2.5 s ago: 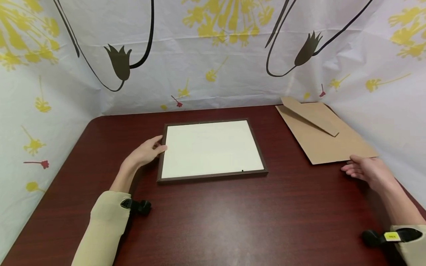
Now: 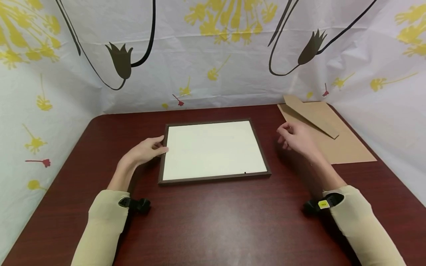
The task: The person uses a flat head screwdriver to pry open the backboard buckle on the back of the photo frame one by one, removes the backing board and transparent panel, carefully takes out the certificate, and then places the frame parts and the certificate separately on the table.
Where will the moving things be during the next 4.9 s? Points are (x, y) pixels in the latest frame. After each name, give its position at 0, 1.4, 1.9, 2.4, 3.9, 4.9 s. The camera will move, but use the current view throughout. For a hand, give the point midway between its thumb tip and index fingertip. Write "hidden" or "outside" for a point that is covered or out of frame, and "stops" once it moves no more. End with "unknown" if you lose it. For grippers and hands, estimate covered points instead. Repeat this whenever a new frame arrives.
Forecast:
right hand: (282, 130) (248, 131) (247, 131) (245, 131) (255, 127) (246, 117)

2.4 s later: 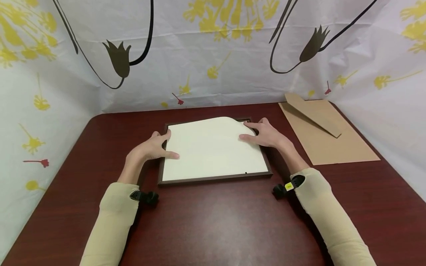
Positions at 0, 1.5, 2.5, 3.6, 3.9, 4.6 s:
cream paper certificate: (214, 148) (216, 149) (217, 143) (200, 139) (199, 138) (213, 159)
left hand: (178, 142) (178, 142) (201, 132) (223, 136) (222, 135) (224, 130)
right hand: (246, 130) (256, 126) (247, 116) (226, 128) (225, 128) (223, 130)

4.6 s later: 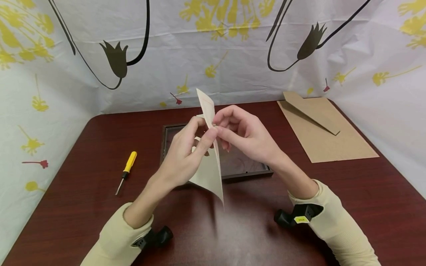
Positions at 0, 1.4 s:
cream paper certificate: (210, 157) (188, 110)
left hand: (220, 129) (159, 103)
right hand: (219, 129) (236, 106)

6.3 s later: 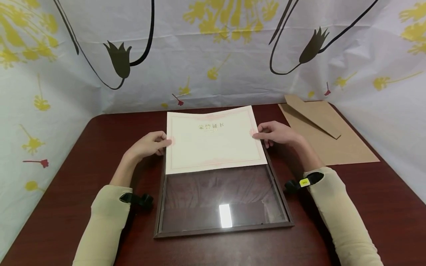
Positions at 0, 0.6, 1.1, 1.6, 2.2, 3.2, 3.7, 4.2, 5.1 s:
cream paper certificate: (214, 141) (217, 130) (221, 118) (231, 120) (244, 129) (250, 126) stops
left hand: (172, 144) (178, 133) (182, 126) (194, 124) (208, 130) (216, 131) (218, 132) (217, 131) (189, 131)
right hand: (260, 138) (263, 125) (270, 117) (276, 118) (286, 121) (291, 125) (291, 125) (292, 124) (275, 120)

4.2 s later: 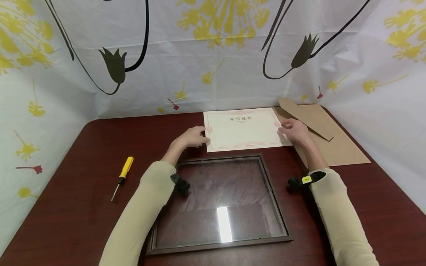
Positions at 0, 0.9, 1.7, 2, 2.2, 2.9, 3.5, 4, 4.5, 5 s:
dark brown photo frame: (216, 199) (216, 199) (216, 199) (216, 199) (217, 195) (217, 186) (215, 183) stops
transparent panel: (216, 199) (216, 199) (216, 199) (216, 199) (217, 195) (217, 186) (215, 183) stops
left hand: (212, 134) (184, 135) (165, 160) (168, 163) (168, 161) (169, 159) (168, 152) stops
right hand: (285, 126) (269, 123) (261, 152) (260, 156) (260, 153) (262, 148) stops

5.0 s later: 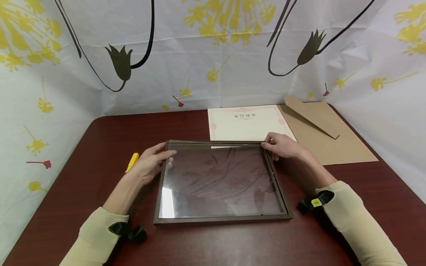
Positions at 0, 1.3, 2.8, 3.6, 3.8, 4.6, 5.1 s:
transparent panel: (219, 179) (220, 182) (219, 180) (211, 175) (206, 169) (193, 142) (172, 113)
left hand: (171, 146) (173, 155) (179, 158) (170, 152) (168, 149) (150, 125) (129, 110)

